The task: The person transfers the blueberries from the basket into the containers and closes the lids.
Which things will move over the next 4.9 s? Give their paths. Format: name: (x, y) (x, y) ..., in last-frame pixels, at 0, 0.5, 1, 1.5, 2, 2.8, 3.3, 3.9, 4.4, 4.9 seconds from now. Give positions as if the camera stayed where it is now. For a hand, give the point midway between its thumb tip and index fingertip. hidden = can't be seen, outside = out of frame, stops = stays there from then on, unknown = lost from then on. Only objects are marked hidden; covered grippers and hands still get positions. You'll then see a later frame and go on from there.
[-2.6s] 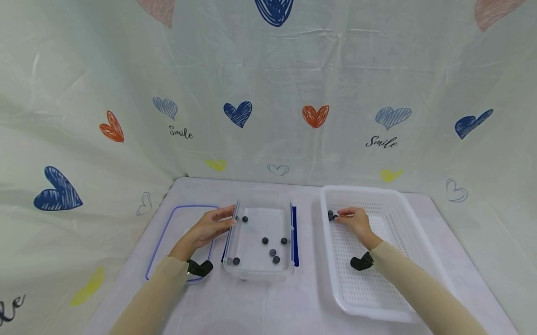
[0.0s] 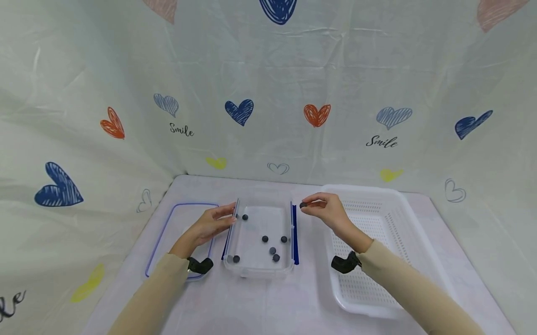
dark blueberry: (303, 205) (246, 208) stops
right hand: (301, 208) (286, 208) (297, 204) (315, 197) (328, 199) (334, 214) (331, 219) (329, 219) (329, 219) (332, 214)

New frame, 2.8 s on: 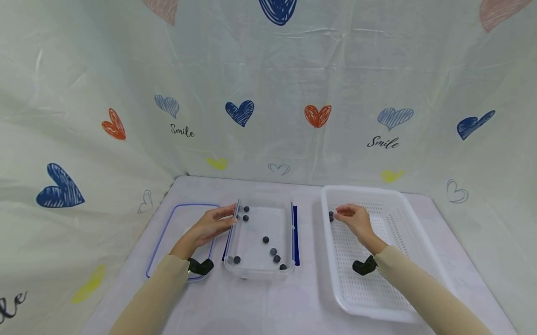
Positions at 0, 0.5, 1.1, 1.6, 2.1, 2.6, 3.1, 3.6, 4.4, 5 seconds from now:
dark blueberry: (331, 219) (331, 219) (332, 217) (332, 218) (334, 215) (337, 203) (328, 197) (306, 196) (274, 243) (274, 243)
right hand: (334, 215) (332, 219) (330, 220) (330, 220) (333, 215) (338, 204) (328, 199) (306, 199) (286, 198) (306, 195)

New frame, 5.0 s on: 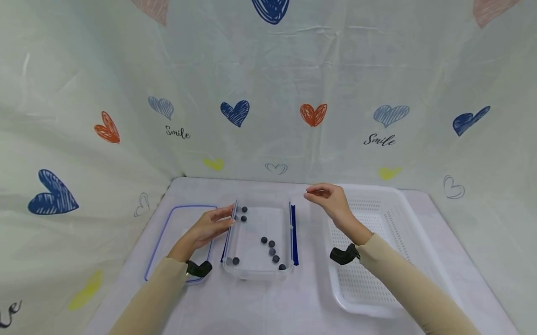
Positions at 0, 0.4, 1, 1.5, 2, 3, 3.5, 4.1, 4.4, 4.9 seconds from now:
dark blueberry: (329, 211) (329, 211) (329, 211) (329, 211) (329, 212) (331, 205) (332, 201) (318, 198) (304, 201) (286, 206)
right hand: (304, 195) (323, 194) (331, 202) (331, 210) (329, 214) (330, 208) (331, 203) (318, 201) (303, 203) (285, 208)

